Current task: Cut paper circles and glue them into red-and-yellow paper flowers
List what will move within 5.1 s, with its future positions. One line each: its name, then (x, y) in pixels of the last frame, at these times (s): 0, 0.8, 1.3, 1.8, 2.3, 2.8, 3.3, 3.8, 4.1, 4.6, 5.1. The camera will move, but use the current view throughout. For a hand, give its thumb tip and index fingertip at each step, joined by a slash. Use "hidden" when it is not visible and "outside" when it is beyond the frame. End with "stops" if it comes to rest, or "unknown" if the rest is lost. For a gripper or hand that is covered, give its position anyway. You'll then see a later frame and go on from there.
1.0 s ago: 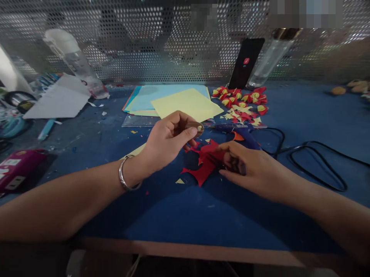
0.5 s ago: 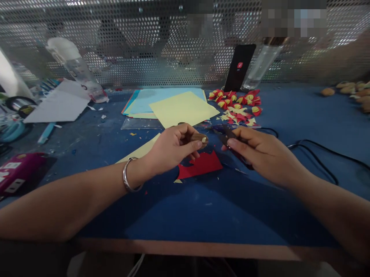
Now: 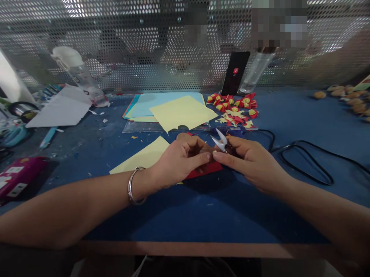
dark-handled thread snips: (227, 147) (232, 146) (231, 147) (235, 146) (235, 147) (243, 135) (241, 133) (238, 136) (235, 136) stops
brown cardboard circle template: (208, 152) (211, 151) (215, 151) (218, 155) (219, 145) (220, 137) (219, 137) (216, 141) (215, 141) stops
large yellow paper sheet with round notch: (183, 113) (183, 113) (183, 113) (183, 113) (183, 113) (183, 113) (183, 113) (183, 113) (183, 113) (186, 112) (195, 102)
left hand: (218, 158)/(207, 156) (208, 149)/(206, 143) (213, 150)/(206, 148) (216, 153)/(212, 155) (213, 165)/(218, 170) (190, 138)/(194, 141) (165, 126)/(164, 118) (165, 127)/(156, 105) (164, 124)/(158, 106) (167, 120)/(157, 105) unknown
right hand: (211, 154)/(219, 158) (215, 152)/(219, 155) (212, 155)/(222, 162) (217, 157)/(226, 160) (217, 156)/(226, 159) (222, 136)/(238, 150) (223, 137)/(236, 151) (219, 140)/(233, 153) (216, 141)/(231, 153) (219, 143)/(232, 153) (219, 145)/(232, 155)

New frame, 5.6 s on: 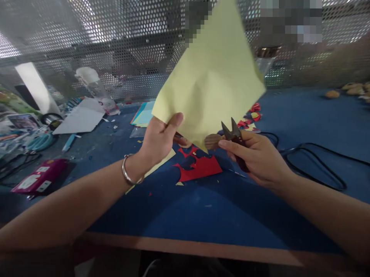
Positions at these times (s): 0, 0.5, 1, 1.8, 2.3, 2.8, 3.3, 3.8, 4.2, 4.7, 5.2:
dark-handled thread snips: (235, 138) (231, 142) (220, 151) (215, 155) (215, 156) (221, 149) (221, 149) (223, 144) (219, 148) (215, 149) (208, 151)
brown cardboard circle template: (213, 142) (209, 146) (200, 161) (198, 165) (198, 165) (197, 159) (199, 161) (194, 153) (191, 147) stops
large yellow paper sheet with round notch: (209, 81) (190, 106) (187, 108) (189, 116) (189, 111) (178, 101) (183, 119) (172, 116) (167, 112) (167, 108) (169, 106)
left hand: (183, 114)/(181, 105) (187, 133)/(191, 129) (198, 144)/(201, 136) (206, 163)/(203, 157) (204, 160)/(203, 160) (202, 153)/(200, 155) (208, 160)/(205, 156) (201, 152)/(199, 148) (198, 145)/(195, 144) (200, 144)/(199, 144) (200, 143)/(198, 148)
right hand: (216, 142)/(222, 147) (213, 145)/(219, 150) (204, 160)/(205, 162) (203, 165)/(202, 165) (199, 167)/(201, 165) (203, 154)/(209, 156) (203, 158)/(211, 158) (207, 147)/(212, 152) (217, 139)/(212, 158) (211, 147)/(218, 164) (205, 148)/(217, 166)

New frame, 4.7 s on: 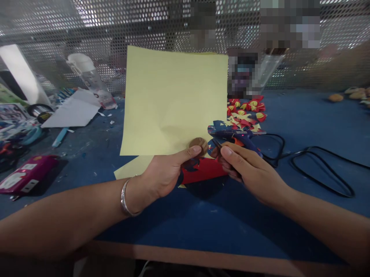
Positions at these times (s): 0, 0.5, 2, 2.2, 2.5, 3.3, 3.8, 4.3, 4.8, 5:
dark-handled thread snips: (223, 150) (217, 152) (216, 152) (216, 153) (214, 153) (214, 152) stops
large yellow paper sheet with round notch: (175, 103) (177, 101) hidden (182, 95) (188, 96) (189, 92) (189, 107) (195, 106) (204, 103) (212, 96)
right hand: (219, 148)/(225, 166) (214, 150)/(224, 169) (214, 147)/(219, 167) (214, 148)/(216, 167) (213, 148)/(216, 168) (213, 149)/(218, 170) (212, 149)/(220, 169) (211, 151)/(223, 170) (212, 150)/(223, 170) (212, 150)/(217, 170)

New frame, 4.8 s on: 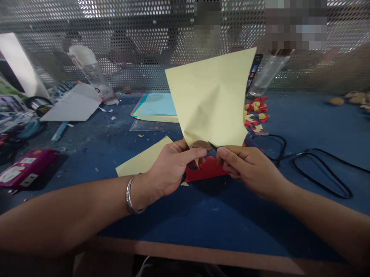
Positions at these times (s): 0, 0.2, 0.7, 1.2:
large yellow paper sheet with round notch: (211, 100) (220, 94) (228, 89) (239, 93)

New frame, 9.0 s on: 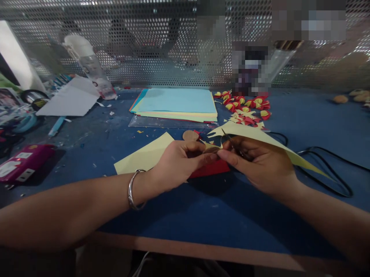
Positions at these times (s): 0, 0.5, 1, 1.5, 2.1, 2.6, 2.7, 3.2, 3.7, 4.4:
dark-handled thread snips: (231, 144) (225, 150) (226, 149) (227, 150) (226, 152) (226, 152) (226, 152) (225, 154) (225, 155) (223, 156)
brown cardboard circle template: (210, 153) (207, 146) (212, 152) (213, 153) (210, 154) (209, 154) (209, 154) (208, 155) stops
large yellow paper sheet with round notch: (260, 139) (264, 146) (266, 145) stops
left hand: (224, 159)/(213, 163) (220, 148)/(209, 154) (224, 154)/(218, 155) (225, 156)/(220, 158) (223, 158)/(220, 157) (219, 161)/(220, 156) (218, 161)/(220, 156) (215, 161)/(219, 161) (213, 161)/(217, 164) (209, 164)/(206, 172)
right hand: (218, 150)/(217, 152) (226, 150)/(223, 158) (222, 153)/(227, 166) (222, 154)/(220, 165) (223, 154)/(223, 164) (225, 155)/(229, 169) (225, 155)/(230, 170) (223, 155)/(228, 168) (222, 158)/(227, 169) (220, 157)/(229, 171)

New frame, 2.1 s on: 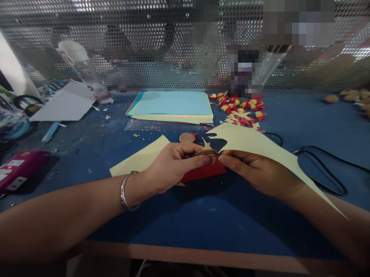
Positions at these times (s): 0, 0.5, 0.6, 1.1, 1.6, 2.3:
left hand: (217, 161)/(216, 159) (214, 163)/(215, 159) (213, 164)/(215, 158) (210, 163)/(215, 163) (208, 163)/(213, 167) (205, 167)/(202, 174)
right hand: (217, 156)/(218, 166) (219, 158)/(225, 171) (220, 158)/(226, 172) (217, 158)/(223, 170) (217, 160)/(223, 171) (215, 160)/(225, 173)

